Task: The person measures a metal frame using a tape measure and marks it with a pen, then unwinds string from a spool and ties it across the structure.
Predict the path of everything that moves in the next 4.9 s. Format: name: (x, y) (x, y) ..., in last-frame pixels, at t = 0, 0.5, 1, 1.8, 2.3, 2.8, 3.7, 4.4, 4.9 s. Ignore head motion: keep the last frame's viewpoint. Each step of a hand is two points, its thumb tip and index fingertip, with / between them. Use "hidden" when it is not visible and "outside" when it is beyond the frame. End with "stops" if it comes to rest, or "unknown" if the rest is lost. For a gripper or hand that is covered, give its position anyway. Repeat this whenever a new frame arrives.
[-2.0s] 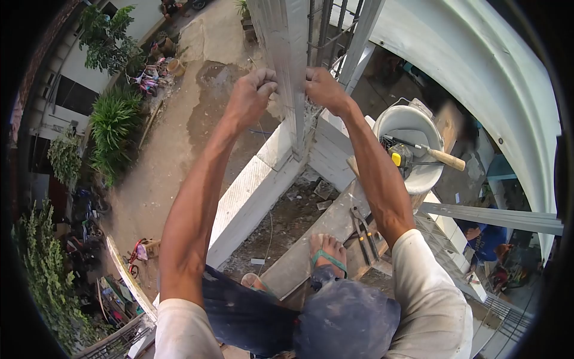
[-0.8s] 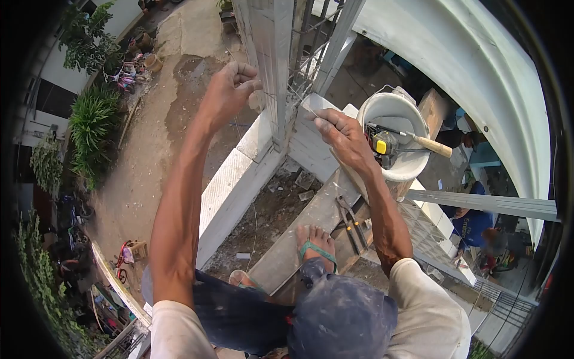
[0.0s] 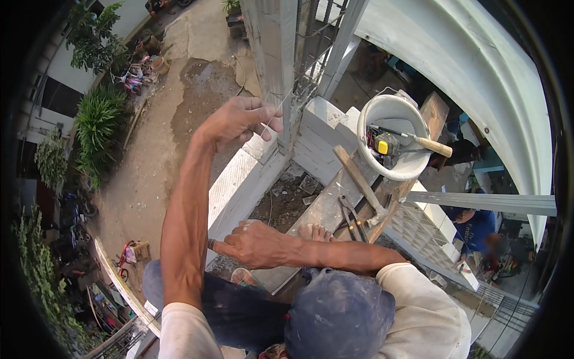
thin white string line: (262, 148) (261, 150) (267, 91) (283, 91) (297, 109) (280, 133) (277, 111) (273, 101) (275, 109)
left hand: (275, 112)/(276, 118) (256, 93)/(261, 98) (243, 80)/(247, 89) (254, 93)/(258, 103) (279, 101)/(285, 109) (284, 112)/(292, 117) (270, 113)/(275, 121) (286, 125)/(278, 113) (274, 119)/(275, 127)
right hand: (232, 254)/(214, 239) (282, 220)/(280, 212) (273, 45)/(268, 62) (336, 70)/(333, 79) (310, 141)/(310, 135) (287, 161)/(284, 147) (280, 104)/(266, 107) (273, 103)/(282, 110) (278, 105)/(270, 116)

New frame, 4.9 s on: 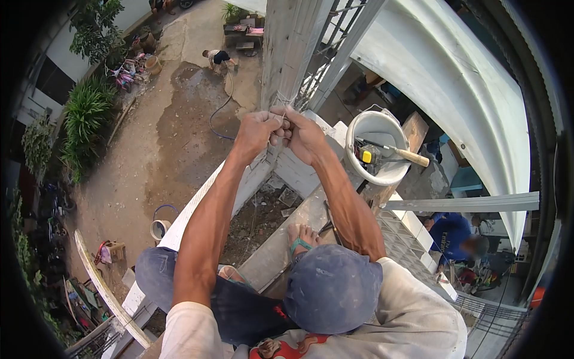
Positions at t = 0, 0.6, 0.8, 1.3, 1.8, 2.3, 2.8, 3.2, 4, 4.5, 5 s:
thin white string line: (283, 112) (280, 110) (280, 110) (279, 112) (278, 111) (278, 113) (247, 118) (208, 153) (194, 176) (161, 221) (163, 299)
left hand: (282, 120)/(281, 127) (288, 124)/(282, 121) (284, 121)/(281, 124) (283, 119)/(280, 118) (277, 117)/(276, 119) (275, 121)/(270, 124) (225, 141)/(226, 143) (163, 201)/(167, 207) (152, 221)/(159, 224) (142, 242)/(147, 242) (146, 311)/(142, 308)
right hand: (286, 109)/(278, 118) (282, 106)/(284, 113) (283, 107)/(281, 113) (284, 108)/(278, 112) (284, 108)/(281, 112) (282, 108)/(284, 111) (281, 103)/(291, 110) (279, 109)/(295, 106) (278, 114)/(285, 95) (204, 178)/(189, 161) (165, 222)/(170, 213)

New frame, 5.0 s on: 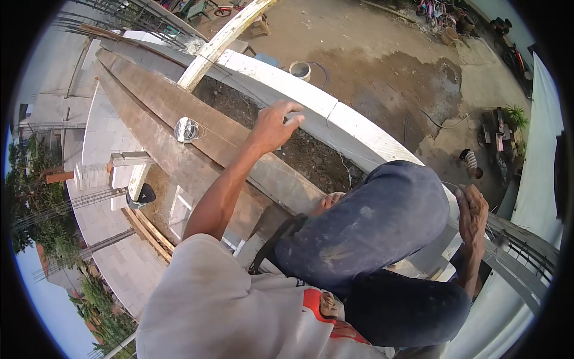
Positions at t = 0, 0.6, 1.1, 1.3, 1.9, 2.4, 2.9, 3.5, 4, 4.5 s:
spool of white string: (187, 130) (188, 134) (157, 133) (65, 188) hidden hidden hidden hidden hidden hidden
thin white string line: (345, 162) (347, 148) (334, 144) (265, 199) hidden hidden hidden hidden hidden hidden
left hand: (296, 117)/(293, 108) (189, 130)/(172, 130) (158, 132)/(155, 124) (60, 191)/(67, 175) unknown
right hand: (458, 192)/(459, 191) (463, 180)/(464, 180) (463, 180)/(457, 177) (503, 176)/(489, 175) unknown

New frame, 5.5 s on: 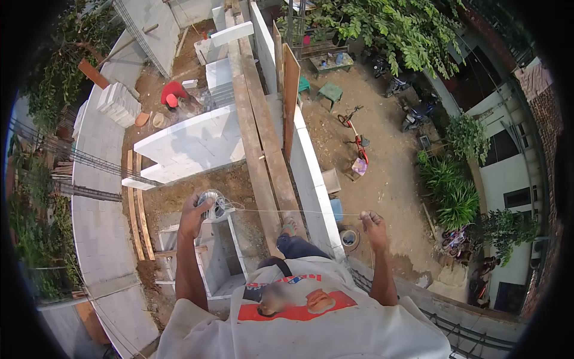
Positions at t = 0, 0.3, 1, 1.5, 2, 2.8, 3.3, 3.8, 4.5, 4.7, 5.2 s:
spool of white string: (213, 206) (204, 175) (199, 68) (211, 29) (211, 18) (209, 2) (199, 3) outside outside stops
thin white string line: (291, 211) (278, 173) (252, 62) (251, 29) (247, 17) (236, 2) outside (241, 4) outside outside outside
left hand: (210, 200)/(211, 194) (202, 165)/(204, 164) (198, 62)/(201, 65) (206, 24)/(211, 27) (206, 15)/(210, 16) (205, 0)/(208, 2) (195, 1)/(198, 2) outside outside outside outside
right hand: (364, 212)/(361, 219) (339, 157)/(338, 165) (310, 61)/(310, 63) (293, 38)/(294, 38) (283, 21)/(283, 23) (270, 6)/(270, 8) outside/(268, 2) (273, 20)/(274, 21) (266, 11)/(268, 11) (261, 8)/(264, 9) (248, 3)/(252, 3)

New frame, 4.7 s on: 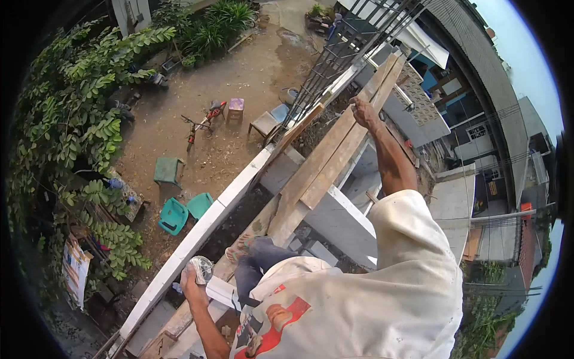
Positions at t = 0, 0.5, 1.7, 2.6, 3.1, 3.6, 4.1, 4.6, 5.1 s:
spool of white string: (201, 269) (244, 234) (383, 98) (128, 259) (162, 258) (263, 203) (313, 185) (309, 184) (308, 182)
thin white string line: (283, 180) (309, 178) (394, 117) (297, 181) (290, 205) (324, 168) (332, 179) (306, 190) (302, 187)
left hand: (187, 265)/(194, 262) (236, 221)/(241, 221) (375, 86)/(374, 88) (120, 258)/(125, 253) (154, 253)/(158, 250) (263, 201)/(257, 192) (312, 183)/(310, 177) (311, 182)/(310, 179) (307, 177)/(309, 175)
right hand: (352, 106)/(351, 100) (361, 134)/(359, 125) (406, 123)/(399, 126) (370, 134)/(369, 139) (363, 144)/(361, 148) (362, 154)/(360, 155) (346, 171)/(346, 169) (319, 189)/(319, 185) (311, 191)/(310, 188)

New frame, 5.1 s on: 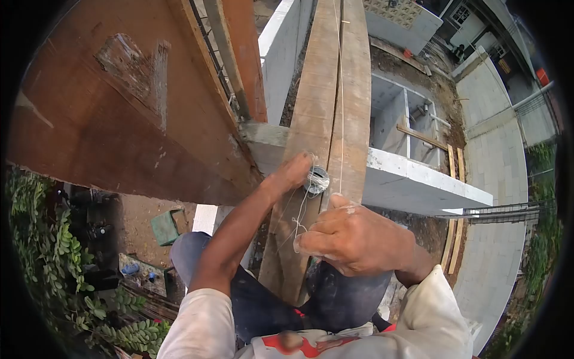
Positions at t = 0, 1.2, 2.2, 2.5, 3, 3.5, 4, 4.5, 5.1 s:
thin white string line: (300, 220) (301, 162) (298, 154) (326, 159) (336, 165) (293, 158) (311, 150) (305, 175) (292, 205)
left hand: (308, 169)/(309, 163) (276, 152)/(277, 152) (274, 130)/(270, 140) (273, 130)/(269, 140) (270, 128)/(266, 139) (280, 134)/(276, 145) (276, 146)/(276, 151) (265, 158)/(277, 144) (275, 152)/(286, 150)
right hand: (324, 256)/(313, 248) (308, 248)/(295, 241) (334, 168)/(329, 168) (391, 181)/(386, 180) (406, 194)/(402, 193) (307, 178)/(302, 171) (349, 170)/(344, 165) (351, 209)/(344, 205) (322, 259)/(314, 257)

